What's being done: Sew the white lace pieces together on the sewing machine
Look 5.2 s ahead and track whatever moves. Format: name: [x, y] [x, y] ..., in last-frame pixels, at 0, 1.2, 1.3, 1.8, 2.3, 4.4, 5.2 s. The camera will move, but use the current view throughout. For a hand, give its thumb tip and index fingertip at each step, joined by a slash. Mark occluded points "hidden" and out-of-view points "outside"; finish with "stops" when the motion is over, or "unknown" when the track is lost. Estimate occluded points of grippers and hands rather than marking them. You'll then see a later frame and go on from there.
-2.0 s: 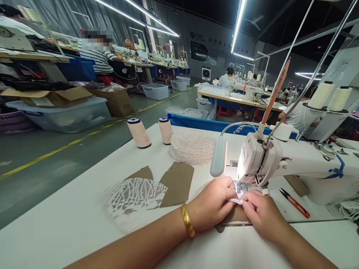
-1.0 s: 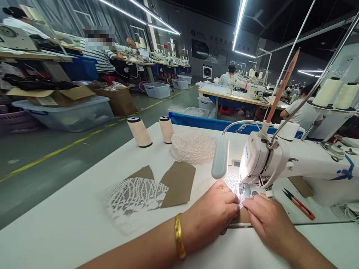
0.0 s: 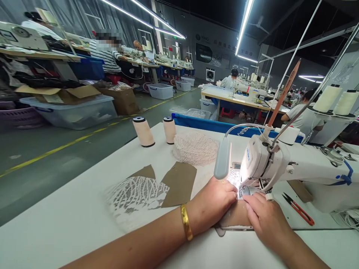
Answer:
white lace piece: [233, 180] [246, 205] [245, 206] [246, 206] [245, 197] [196, 148] [196, 148]
white lace piece: [136, 199] [136, 199] [136, 199] [136, 199] [136, 199] [136, 199] [183, 213]
notched brown sheet: [169, 185] [169, 185] [169, 185] [169, 185] [169, 185] [169, 185] [177, 198]
right hand: [251, 204]/[242, 201] [257, 212]/[249, 217] [256, 213]/[247, 216] [257, 210]/[243, 206] [258, 213]/[248, 218] [254, 209]/[243, 204] [251, 215]/[242, 208]

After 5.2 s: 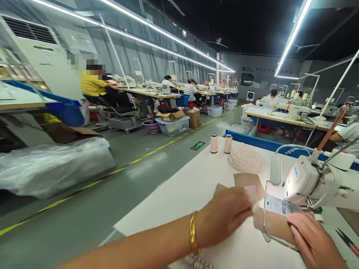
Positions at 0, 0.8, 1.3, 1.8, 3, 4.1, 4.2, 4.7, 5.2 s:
white lace piece: [247, 199] [292, 250] [290, 247] [291, 248] [283, 242] [285, 234] [285, 234] [287, 229] [291, 215]
notched brown sheet: [241, 188] [256, 185] stops
left hand: [252, 211]/[249, 217] [286, 243]/[278, 229] [297, 231]/[286, 236] [290, 225]/[281, 234] [280, 216]/[279, 219] [281, 218]/[279, 224] [281, 219]/[279, 224] [280, 264]/[279, 236] [277, 217]/[281, 218]
right hand: [294, 230]/[285, 220] [289, 229]/[292, 237] [291, 229]/[290, 218] [290, 225]/[293, 230] [288, 218]/[288, 222] [295, 220]/[284, 216] [295, 220]/[284, 216] [287, 238]/[285, 223] [297, 218]/[293, 220]

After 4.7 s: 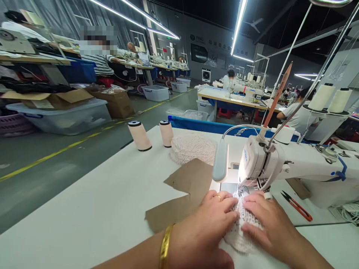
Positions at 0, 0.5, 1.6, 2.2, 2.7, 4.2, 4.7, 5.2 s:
white lace piece: [242, 220] [246, 204] [246, 206] [242, 198] [242, 197] [236, 189] [234, 185] [233, 184]
left hand: [237, 260]/[236, 229] [233, 209]/[237, 209] [241, 221]/[235, 234] [240, 210]/[235, 225] [242, 196]/[236, 212] [236, 205]/[236, 213] [236, 196]/[235, 204] [236, 208]/[228, 207]
right hand: [243, 227]/[241, 213] [252, 204]/[249, 207] [247, 221]/[248, 229] [250, 211]/[249, 222] [250, 202]/[242, 200] [254, 210]/[240, 207] [253, 205]/[241, 195] [253, 206]/[241, 198]

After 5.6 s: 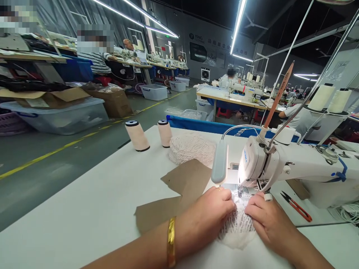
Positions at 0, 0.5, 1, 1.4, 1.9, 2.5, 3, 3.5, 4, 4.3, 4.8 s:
white lace piece: [238, 220] [240, 218] [239, 206] [238, 198] [236, 190] [233, 182] [224, 198] [225, 234] [240, 244] stops
left hand: [231, 207]/[226, 218] [237, 215]/[235, 223] [233, 215]/[237, 223] [234, 222]/[232, 236] [233, 209]/[232, 217] [231, 204]/[233, 193] [235, 225]/[233, 236] [219, 198]/[215, 207] [235, 208]/[238, 217] [237, 208]/[246, 205] [237, 206]/[246, 208]
right hand: [256, 215]/[246, 220] [255, 217]/[242, 218] [255, 214]/[240, 212] [253, 220]/[241, 223] [256, 212]/[241, 207] [255, 207]/[241, 198] [245, 219]/[231, 209] [246, 248]/[242, 259] [248, 215]/[245, 222] [249, 215]/[248, 223] [250, 214]/[249, 223]

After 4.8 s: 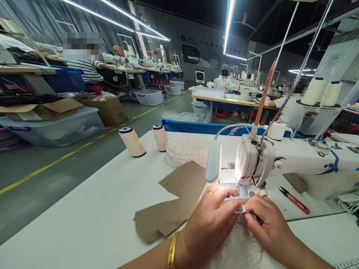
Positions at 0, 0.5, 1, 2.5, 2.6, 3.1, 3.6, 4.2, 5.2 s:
white lace piece: [240, 239] [239, 240] [249, 267] [244, 214] [244, 214] [246, 210] [249, 199] [248, 199] [245, 202]
left hand: [234, 204]/[243, 206] [233, 204]/[237, 213] [250, 242]/[247, 252] [237, 204]/[235, 212] [237, 204]/[237, 211] [236, 204]/[237, 211] [237, 204]/[238, 203] [240, 198]/[239, 202] [237, 212]/[233, 222]
right hand: [248, 211]/[248, 220] [246, 214]/[242, 209] [255, 244]/[260, 253] [251, 204]/[238, 202] [251, 203]/[238, 202] [240, 225]/[238, 210] [250, 195]/[247, 199] [251, 194]/[247, 195] [245, 217]/[248, 223]

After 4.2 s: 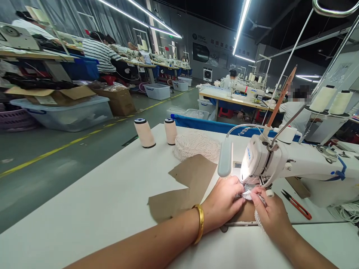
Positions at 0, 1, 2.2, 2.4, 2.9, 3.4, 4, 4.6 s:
white lace piece: [251, 198] [248, 201] [246, 193] [245, 191] [240, 187] [236, 191] [237, 193] [237, 190]
left hand: [243, 197]/[241, 201] [240, 210]/[236, 219] [237, 199]/[238, 205] [237, 194]/[235, 203] [235, 193]/[232, 193] [236, 207]/[234, 214] [239, 212]/[237, 219] [238, 210]/[236, 218]
right hand: [254, 194]/[250, 195] [247, 215]/[250, 222] [249, 203]/[243, 201] [250, 201]/[242, 193] [251, 203]/[242, 195] [252, 207]/[240, 206] [253, 207]/[242, 208] [254, 207]/[241, 205]

